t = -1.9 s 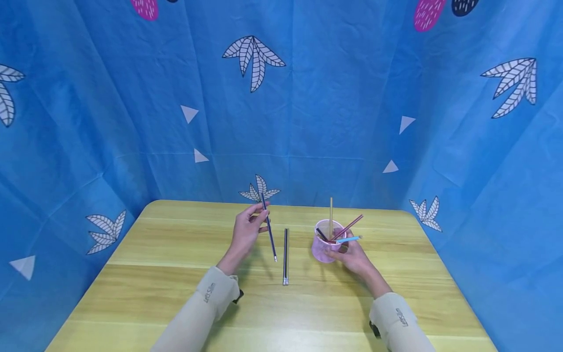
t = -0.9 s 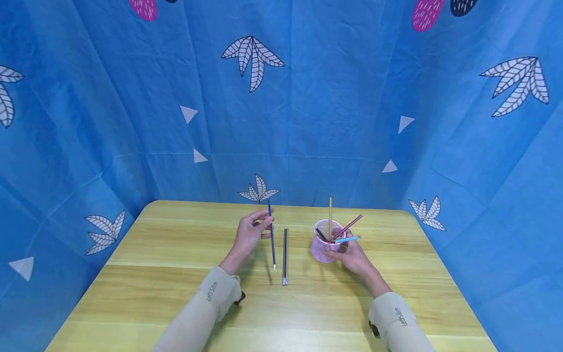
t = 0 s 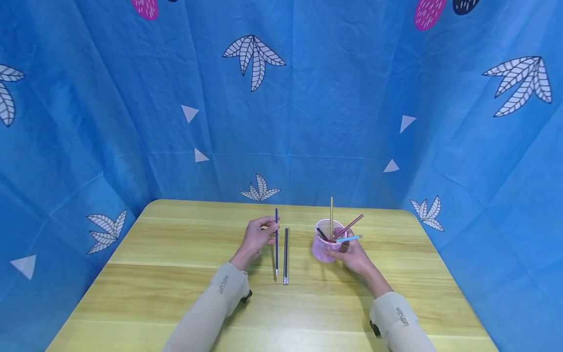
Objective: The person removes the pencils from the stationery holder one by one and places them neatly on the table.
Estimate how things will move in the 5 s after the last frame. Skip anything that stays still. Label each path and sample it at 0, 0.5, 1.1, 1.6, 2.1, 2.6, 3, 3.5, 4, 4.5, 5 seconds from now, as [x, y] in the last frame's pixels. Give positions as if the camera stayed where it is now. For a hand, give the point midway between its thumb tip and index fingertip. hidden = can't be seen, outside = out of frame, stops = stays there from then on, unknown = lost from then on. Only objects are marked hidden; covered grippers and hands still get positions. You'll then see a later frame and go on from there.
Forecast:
dark blue pencil: [277, 242] [278, 245] [279, 247] [280, 249] [281, 250] [281, 252] stops
left hand: [280, 222] [281, 225] [281, 228] [283, 229] [283, 231] [284, 233] stops

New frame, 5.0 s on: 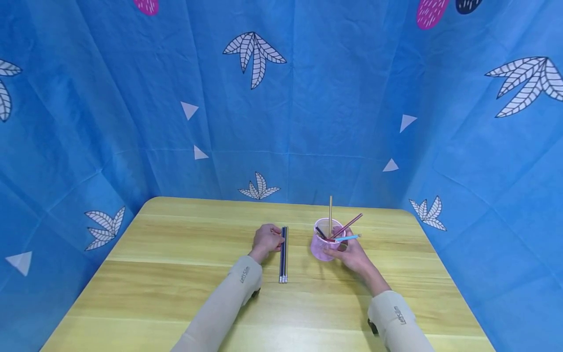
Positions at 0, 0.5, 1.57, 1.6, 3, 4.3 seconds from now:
left hand: [285, 235] [285, 236] [311, 232] [313, 233] [320, 227] [306, 215]

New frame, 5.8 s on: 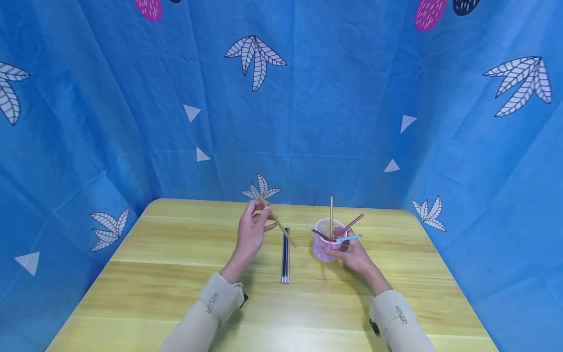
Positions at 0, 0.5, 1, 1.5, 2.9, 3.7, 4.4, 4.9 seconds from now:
yellow pencil: [278, 222] [266, 225] [263, 227] [266, 231] [272, 235] [273, 237] [274, 241] [276, 246]
left hand: [272, 206] [265, 206] [266, 209] [271, 213] [277, 221] [277, 219] [278, 224] [279, 228]

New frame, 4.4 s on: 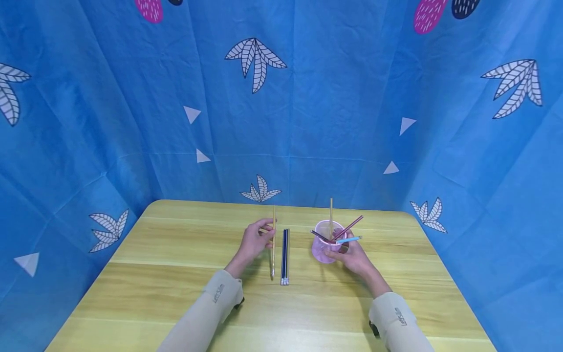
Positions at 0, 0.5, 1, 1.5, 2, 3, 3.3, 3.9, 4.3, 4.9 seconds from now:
yellow pencil: [274, 242] [275, 247] [276, 250] [278, 251] [278, 250] [282, 254] [281, 255] stops
left hand: [278, 225] [279, 230] [281, 234] [281, 234] [281, 235] [283, 239] stops

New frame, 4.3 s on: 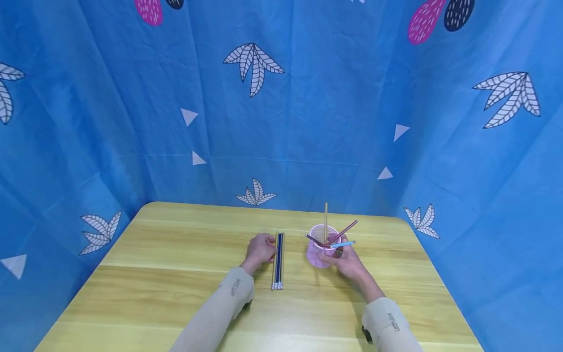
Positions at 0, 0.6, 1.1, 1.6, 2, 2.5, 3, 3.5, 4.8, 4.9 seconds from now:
dark blue pencil: [316, 242] [316, 242] [316, 242] [316, 242] [317, 242] [316, 239] [310, 234] [301, 227] [264, 231] [261, 231]
left hand: [279, 244] [279, 245] [287, 234] [312, 236] [316, 237] [313, 231] [305, 225] [292, 217] [262, 210] [260, 210]

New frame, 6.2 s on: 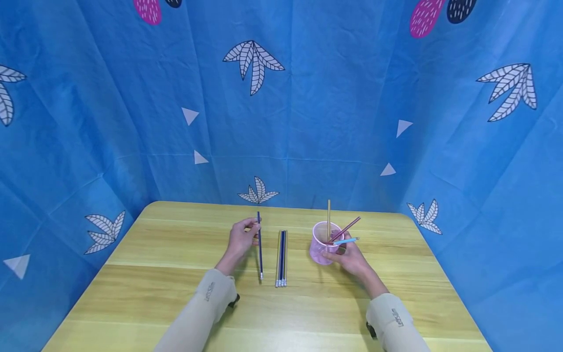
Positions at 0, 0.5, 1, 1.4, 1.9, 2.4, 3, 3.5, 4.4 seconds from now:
dark blue pencil: [260, 245] [267, 249] [270, 252] [271, 253] [273, 254] [273, 255] stops
left hand: [262, 222] [269, 226] [273, 230] [275, 231] [276, 233] [278, 235] [280, 237] [280, 237] [281, 230]

